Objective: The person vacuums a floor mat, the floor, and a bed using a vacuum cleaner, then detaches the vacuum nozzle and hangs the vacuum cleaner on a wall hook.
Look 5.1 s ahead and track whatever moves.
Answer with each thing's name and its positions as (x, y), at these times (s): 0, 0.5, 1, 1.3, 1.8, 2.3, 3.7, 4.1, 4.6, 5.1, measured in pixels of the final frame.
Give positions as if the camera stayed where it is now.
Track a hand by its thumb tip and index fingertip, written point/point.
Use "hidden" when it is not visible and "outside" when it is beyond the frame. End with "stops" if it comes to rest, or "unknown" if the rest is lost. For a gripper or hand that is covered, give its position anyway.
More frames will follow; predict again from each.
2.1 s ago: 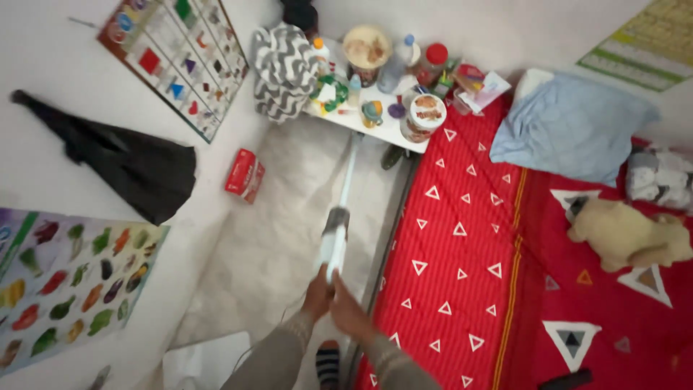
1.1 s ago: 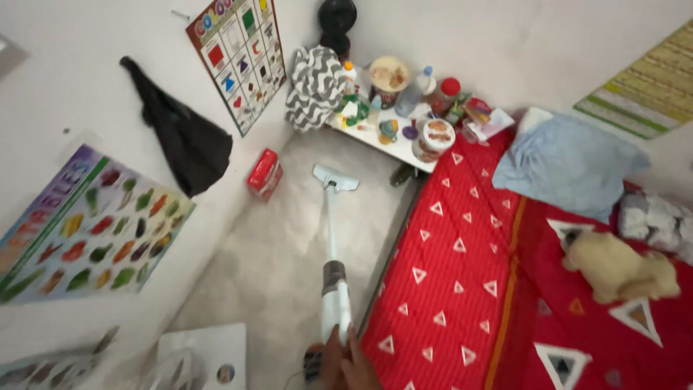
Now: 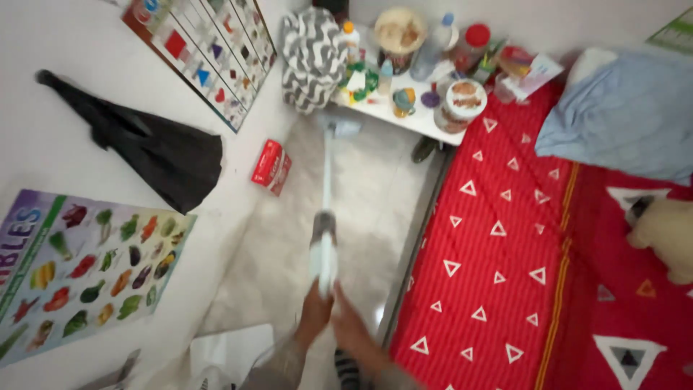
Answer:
pale blue stick vacuum cleaner: (324, 227) (312, 319) (316, 212) (307, 221) (329, 379) outside outside (416, 382) outside outside
left hand: (331, 292)/(323, 276) (348, 359)/(332, 339) (334, 271)/(325, 256) (322, 282)/(313, 272) outside outside outside outside outside outside
right hand: (335, 318)/(337, 285) outside/(322, 364) (315, 261)/(327, 233) (300, 270)/(313, 242) outside outside outside outside outside outside

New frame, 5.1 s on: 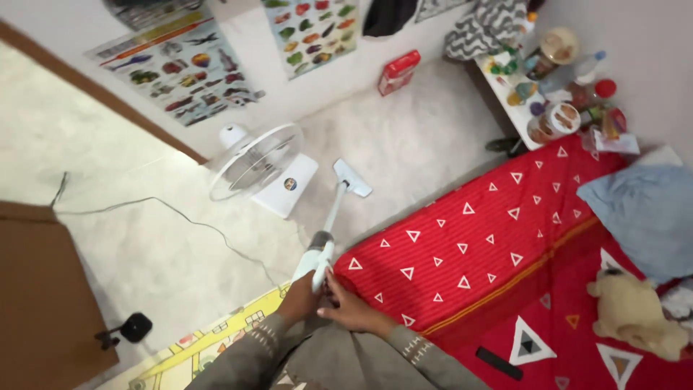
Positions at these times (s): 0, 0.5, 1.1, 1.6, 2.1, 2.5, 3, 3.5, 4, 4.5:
pale blue stick vacuum cleaner: (321, 243) (325, 237) (340, 140) (348, 95) (374, 71) (391, 55) (364, 83) (372, 109) (405, 114) (358, 159)
left hand: (323, 288)/(323, 278) (337, 282)/(327, 266) (346, 177)/(339, 167) (335, 124)/(331, 119) (355, 99)/(347, 94) (371, 76)/(361, 75) (348, 109)/(345, 110) (374, 151)/(369, 144) (411, 159)/(412, 152) (346, 217)/(347, 208)
right hand: (321, 311)/(330, 268) (326, 289)/(335, 250) (351, 193)/(359, 177) (384, 140)/(388, 131) (412, 98)/(408, 95) (394, 87)/(395, 84) (350, 97)/(354, 98) (358, 133)/(372, 129) (408, 138)/(407, 133) (368, 176)/(367, 178)

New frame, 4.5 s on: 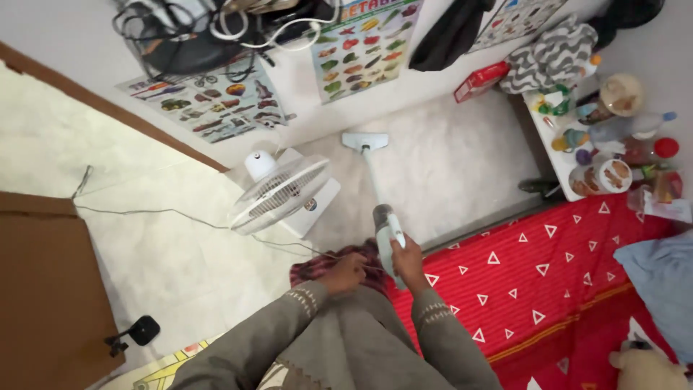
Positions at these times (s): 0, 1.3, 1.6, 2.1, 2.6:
pale blue stick vacuum cleaner: (384, 217) (316, 377) outside outside (113, 306)
left hand: (364, 274)/(366, 260) outside outside outside (161, 342)/(140, 320)
right hand: (394, 238)/(392, 237) outside outside outside (106, 335)/(116, 315)

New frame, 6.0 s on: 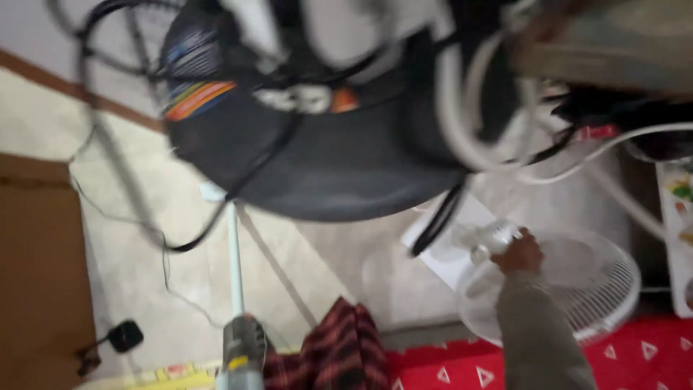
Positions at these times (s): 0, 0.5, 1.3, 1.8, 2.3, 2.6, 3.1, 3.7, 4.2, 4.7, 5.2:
pale blue stick vacuum cleaner: hidden hidden outside outside outside outside outside (405, 362) outside outside (373, 376)
white electric table fan: (509, 260) (535, 274) stops
right hand: (492, 255)/(520, 229) (504, 251)/(555, 252) outside outside outside outside outside (394, 385)/(417, 364) outside outside outside

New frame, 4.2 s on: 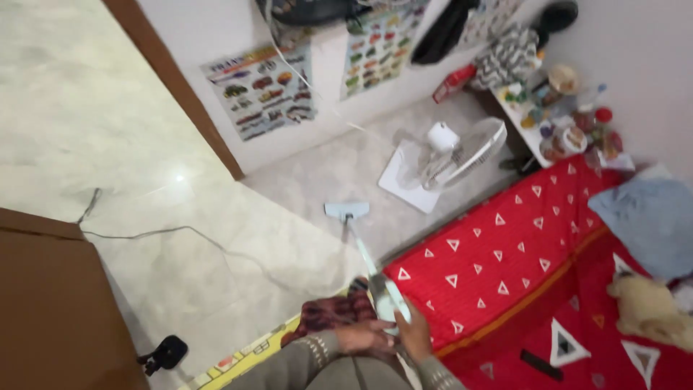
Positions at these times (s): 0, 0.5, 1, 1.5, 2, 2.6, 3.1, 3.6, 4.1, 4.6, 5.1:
pale blue stick vacuum cleaner: (381, 287) (362, 219) (368, 190) (387, 275) (413, 389) outside (327, 278) (281, 247) (321, 332) outside outside
left hand: (391, 340)/(401, 328) (390, 282)/(386, 259) (408, 231)/(397, 212) (419, 346)/(418, 319) outside outside (363, 333)/(343, 304) (314, 291)/(305, 274) (363, 376)/(360, 357) outside outside
right hand: (396, 305)/(403, 291) (378, 224)/(384, 215) (387, 194)/(389, 186) (410, 297)/(414, 282) outside outside (336, 285)/(340, 271) (284, 256)/(288, 243) (335, 351)/(334, 328) outside outside

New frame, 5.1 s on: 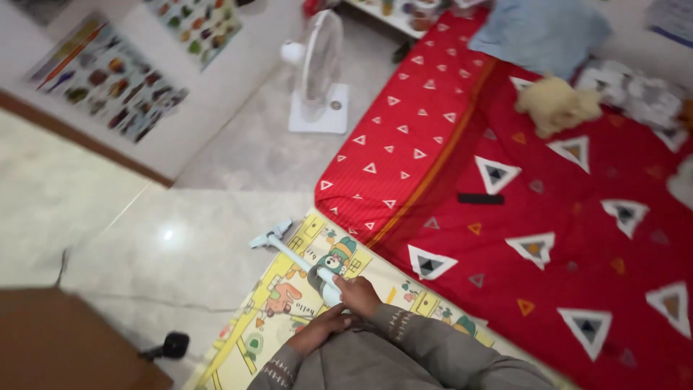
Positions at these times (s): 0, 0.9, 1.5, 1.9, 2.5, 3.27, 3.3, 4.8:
pale blue stick vacuum cleaner: (319, 277) (337, 349) (338, 367) (325, 295) (377, 135) (425, 61) (426, 63) (338, 159)
left hand: (348, 318)/(352, 306) outside outside outside/(317, 361) (335, 234)/(357, 210) (410, 116)/(415, 113) (411, 118)/(415, 116) (310, 228)/(321, 217)
right hand: (336, 277)/(343, 298) outside outside (347, 353)/(326, 361) (392, 178)/(374, 189) (429, 76)/(419, 93) (428, 78)/(418, 94) (346, 181)/(332, 196)

